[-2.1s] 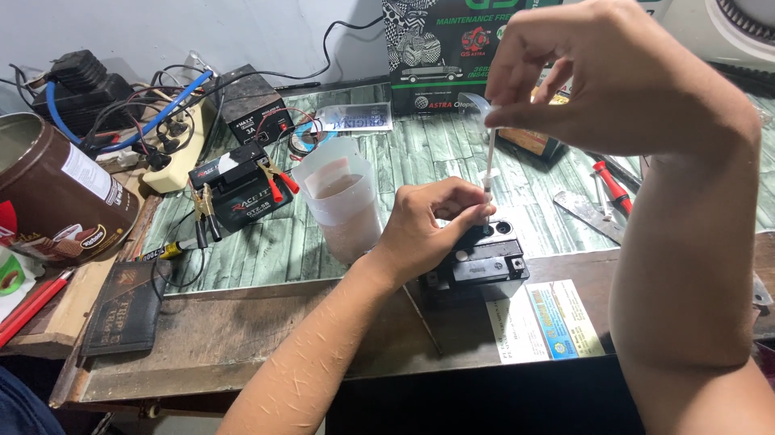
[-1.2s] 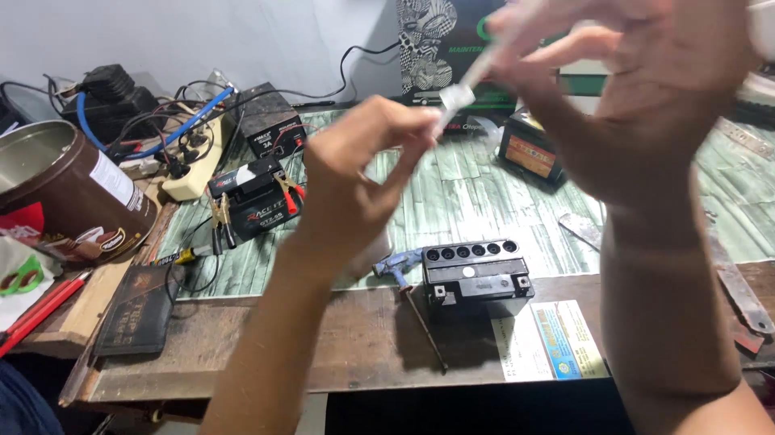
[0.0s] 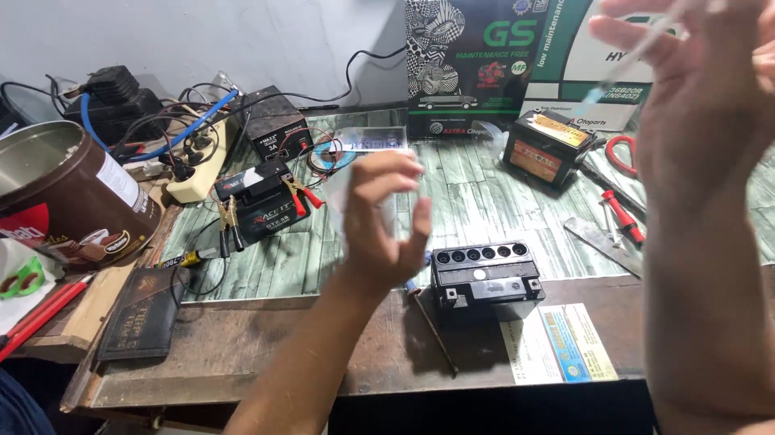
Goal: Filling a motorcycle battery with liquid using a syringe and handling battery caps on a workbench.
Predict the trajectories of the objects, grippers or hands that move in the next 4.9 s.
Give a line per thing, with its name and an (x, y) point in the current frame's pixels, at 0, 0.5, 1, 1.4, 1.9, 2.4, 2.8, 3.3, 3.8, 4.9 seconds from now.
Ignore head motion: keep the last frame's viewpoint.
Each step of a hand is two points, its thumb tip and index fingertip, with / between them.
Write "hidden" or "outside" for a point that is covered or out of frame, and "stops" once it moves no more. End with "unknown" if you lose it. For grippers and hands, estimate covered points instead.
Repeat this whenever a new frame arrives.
thin clear plastic syringe: (632, 56) (620, 133) (550, 167) (532, 178) (524, 223) (534, 221) stops
left hand: (422, 199)/(412, 189) (511, 290)/(515, 226) (518, 299)/(502, 229) (516, 295)/(502, 232) (515, 248)/(503, 221) (545, 195)/(543, 179) (538, 189)/(542, 191) (543, 188)/(548, 186) (547, 177)/(542, 182) (553, 177)/(562, 160)
right hand: outside (628, 128)/(620, 92) (556, 165)/(543, 145) (542, 171)/(522, 157) (524, 211)/(515, 204) (533, 214)/(526, 208) (530, 209)/(525, 211) (535, 201)/(546, 203) (541, 200)/(540, 200) (542, 202)/(547, 202)

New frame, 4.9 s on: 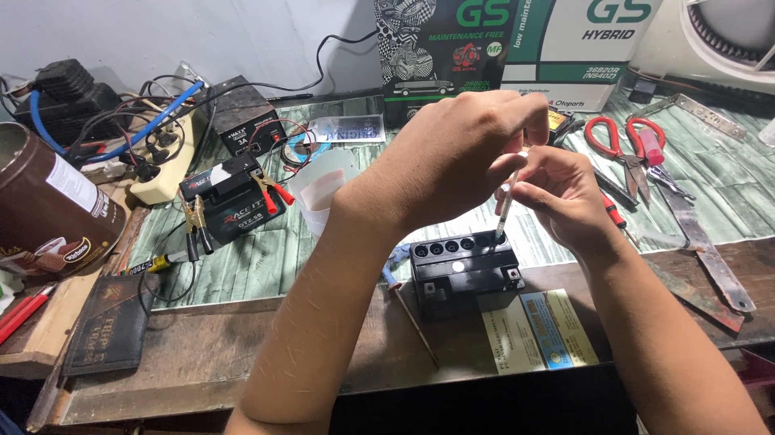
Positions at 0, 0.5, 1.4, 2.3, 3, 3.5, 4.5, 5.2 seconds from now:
thin clear plastic syringe: (506, 205) (506, 205) (506, 205) (507, 205) (508, 203) (505, 191) (336, 84) (337, 87)
left hand: (521, 163)/(528, 145) (524, 159)/(537, 127) (519, 141)/(545, 112) (527, 127)/(549, 100) (531, 119)/(555, 95) (562, 117)/(543, 105) (356, 66)/outside (365, 83)/(350, 21)
right hand: (513, 189)/(518, 188) (514, 188)/(517, 189) (515, 188)/(522, 188) (514, 188)/(520, 188) (514, 190)/(517, 187) (512, 179)/(514, 174) (341, 74)/(348, 89) (331, 81)/(348, 90)

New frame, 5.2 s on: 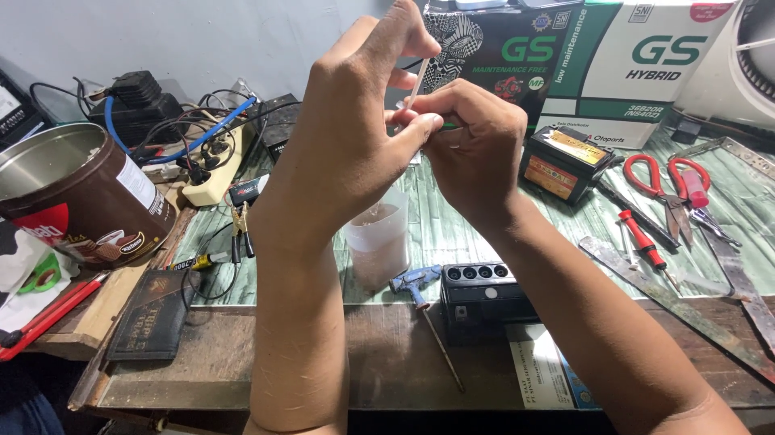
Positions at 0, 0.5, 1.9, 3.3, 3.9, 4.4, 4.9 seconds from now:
thin clear plastic syringe: (406, 115) (403, 119) (598, 158) (547, 236) stops
left hand: (434, 113)/(432, 59) (441, 133)/(417, 85) (474, 131)/(477, 96) (564, 207)/(550, 190) (553, 217)/(565, 220) (550, 199)/(575, 198) (557, 202)/(578, 189)
right hand: (398, 108)/(411, 117) (398, 112)/(409, 119) (632, 127)/(623, 121) (546, 219)/(550, 217) (555, 220)/(549, 216) (558, 222)/(540, 207) (558, 224)/(545, 214)

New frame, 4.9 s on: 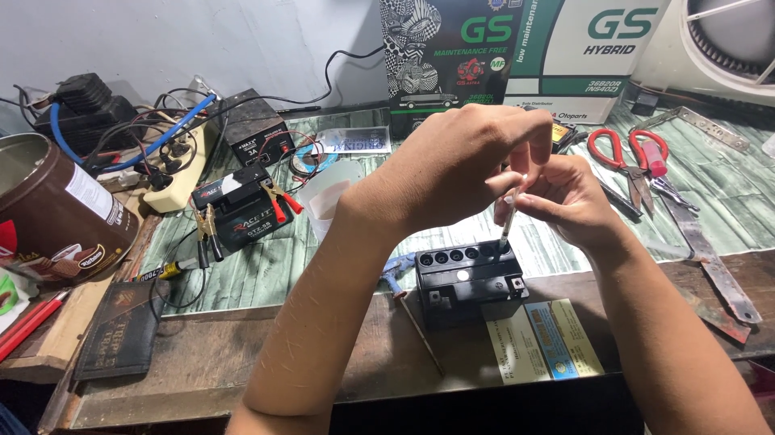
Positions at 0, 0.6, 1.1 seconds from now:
right hand: (517, 201)/(504, 192) (519, 202)/(517, 205) (519, 202)/(523, 205)

